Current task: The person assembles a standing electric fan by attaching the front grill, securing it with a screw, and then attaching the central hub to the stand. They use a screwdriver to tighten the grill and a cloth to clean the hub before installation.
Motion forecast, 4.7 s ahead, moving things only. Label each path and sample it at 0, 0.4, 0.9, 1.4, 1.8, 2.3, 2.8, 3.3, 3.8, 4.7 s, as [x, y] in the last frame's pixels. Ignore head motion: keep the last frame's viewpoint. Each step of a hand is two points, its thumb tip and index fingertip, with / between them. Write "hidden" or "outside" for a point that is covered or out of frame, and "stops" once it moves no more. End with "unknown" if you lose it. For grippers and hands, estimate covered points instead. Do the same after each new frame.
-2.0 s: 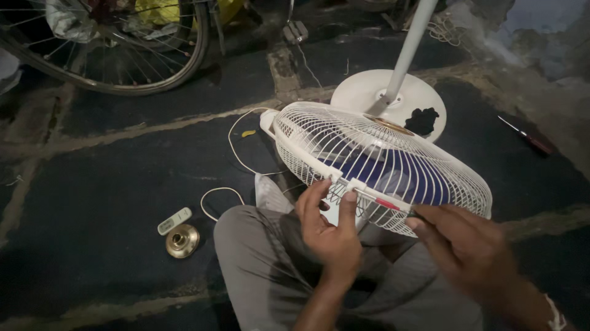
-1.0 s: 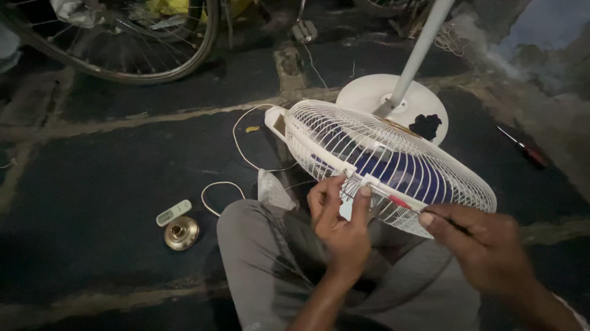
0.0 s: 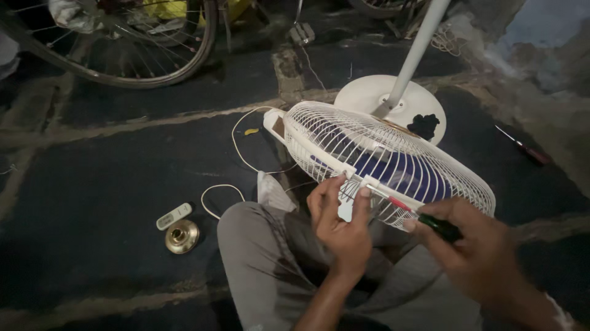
white fan head with blue blades: [389, 169] [390, 170] [388, 169] [388, 166] [377, 167] [376, 164] [389, 169] [390, 174] [376, 185] [347, 199]
green-handled screwdriver with red sleeve: [419, 216] [417, 215] [411, 206] [449, 215] [513, 191] [482, 171] [463, 159] [452, 159] [459, 146] [457, 153]
left hand: [364, 192]/[344, 175] [366, 193]/[348, 176] [365, 192]/[345, 176] [372, 192]/[352, 177] [365, 196]/[349, 179] [323, 195]/[311, 181] [281, 150]/[286, 148] [277, 147]/[291, 144] [250, 170]/[268, 156] [225, 180]/[228, 179]
right hand: [415, 229]/[427, 222] [412, 232]/[421, 219] [421, 211]/[421, 222] [452, 226]/[456, 225] [518, 207]/[506, 197] [518, 151]/[520, 161] [465, 160]/[450, 168] [455, 156]/[438, 163] [457, 151]/[443, 158] [440, 157]/[436, 157]

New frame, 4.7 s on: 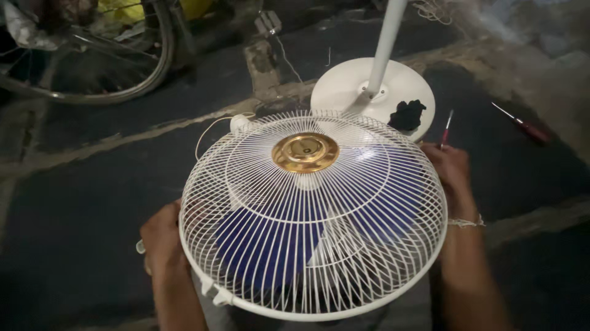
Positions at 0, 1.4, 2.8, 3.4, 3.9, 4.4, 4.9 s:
white fan head with blue blades: [313, 211] [317, 211] [321, 213] [322, 208] [320, 203] [337, 192] [353, 178]
green-handled screwdriver with red sleeve: [443, 144] [413, 131] [391, 125] [393, 123] [480, 170] [442, 223] [479, 191]
left hand: [180, 202]/[187, 199] [182, 189]/[192, 190] [190, 188]/[196, 191] [194, 185]/[196, 187] [187, 175]/[196, 166] [198, 173]/[208, 166] [299, 205]/[296, 192]
right hand: [425, 149]/[422, 150] [404, 133]/[393, 145] [393, 128]/[382, 132] [390, 128]/[380, 131] [460, 180]/[461, 168] [432, 225]/[430, 215] [462, 195]/[456, 192]

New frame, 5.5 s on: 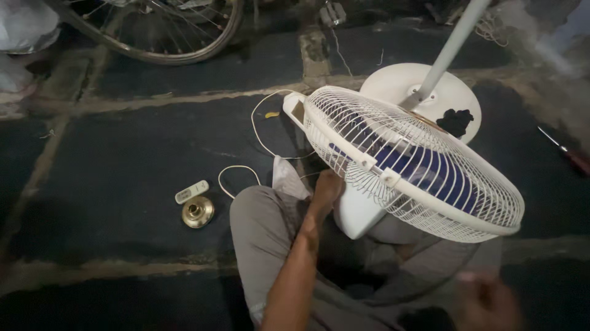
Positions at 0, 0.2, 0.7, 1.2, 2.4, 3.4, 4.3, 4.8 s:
white fan head with blue blades: [411, 165] [411, 163] [409, 167] [417, 171] [312, 104] [315, 113] [301, 110] [300, 104]
green-handled screwdriver with red sleeve: [444, 219] [423, 225] [384, 236] hidden hidden hidden [390, 90] [385, 81]
left hand: [343, 167]/[346, 177] [345, 156]/[351, 158] [318, 131]/[323, 131] [317, 124]/[324, 128] [206, 104]/[223, 90] [207, 122]/[214, 128] [214, 127]/[220, 132] [213, 113]/[212, 114]
right hand: [474, 267]/[476, 260] [412, 277]/[412, 271] [364, 242]/[379, 230] [345, 218]/[359, 198] [340, 134]/[342, 126] [341, 128]/[338, 126] [385, 79]/[382, 83] [379, 73]/[381, 82]

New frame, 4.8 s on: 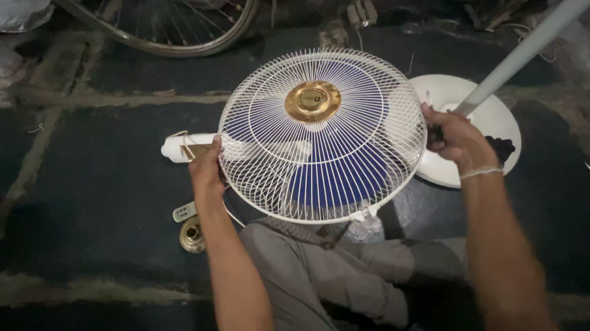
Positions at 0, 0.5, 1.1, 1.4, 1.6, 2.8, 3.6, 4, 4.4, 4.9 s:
green-handled screwdriver with red sleeve: [431, 118] [437, 115] [433, 122] [440, 117] [437, 129] [417, 215] [403, 213] [401, 208] [402, 206] [399, 203]
left hand: [217, 139]/[215, 138] [218, 142]/[213, 139] [218, 148]/[221, 150] [214, 147]/[212, 145] [274, 175]/[253, 161] [340, 220]/[350, 224] stops
right hand: [425, 107]/[425, 118] [421, 114]/[424, 115] [428, 113]/[425, 119] [422, 119]/[423, 124] [416, 136]/[415, 140] [418, 225]/[415, 214] [407, 218]/[407, 210] [402, 214]/[401, 202] [405, 213]/[398, 200] [400, 209]/[398, 196]

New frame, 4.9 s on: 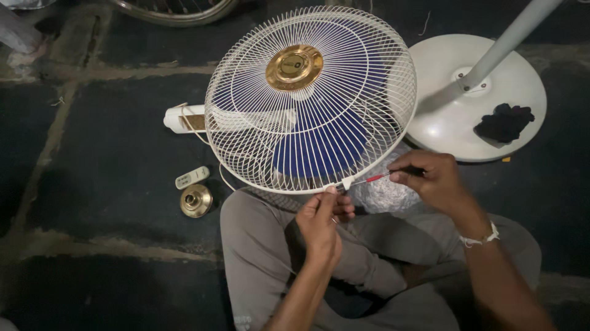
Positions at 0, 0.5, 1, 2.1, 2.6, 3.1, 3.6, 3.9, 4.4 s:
right hand: [391, 178]/[390, 165] [391, 178]/[391, 168] [390, 178]/[394, 185] [408, 161]/[407, 162] [410, 160]/[402, 158] [408, 159]/[402, 158] [406, 155]/[404, 160] stops

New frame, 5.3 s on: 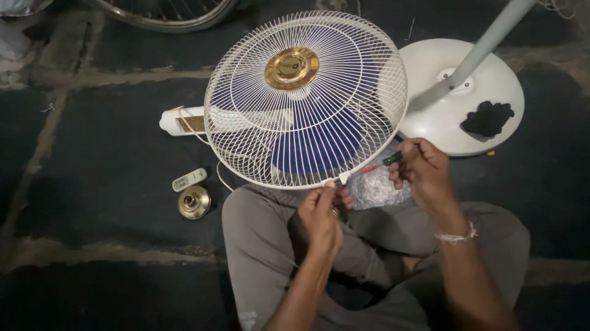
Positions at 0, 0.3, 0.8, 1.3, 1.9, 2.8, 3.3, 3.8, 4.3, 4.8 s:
green-handled screwdriver with red sleeve: [384, 163] [384, 164] [383, 168] [419, 157] [422, 165] [423, 166] [433, 163] [536, 200] outside outside
left hand: [329, 182]/[337, 188] [329, 183]/[336, 189] [328, 185]/[334, 190] [333, 177]/[338, 184] [326, 182]/[335, 183] [329, 179]/[332, 177] [332, 176]/[335, 177] [254, 208]/[268, 214] [153, 276]/[165, 278] [211, 253]/[211, 252]
right hand: [410, 144]/[401, 150] [408, 147]/[400, 155] [399, 145]/[396, 159] [447, 137]/[437, 148] [445, 150]/[434, 159] [444, 151]/[435, 161] [456, 149]/[446, 158] outside/[565, 189] outside outside

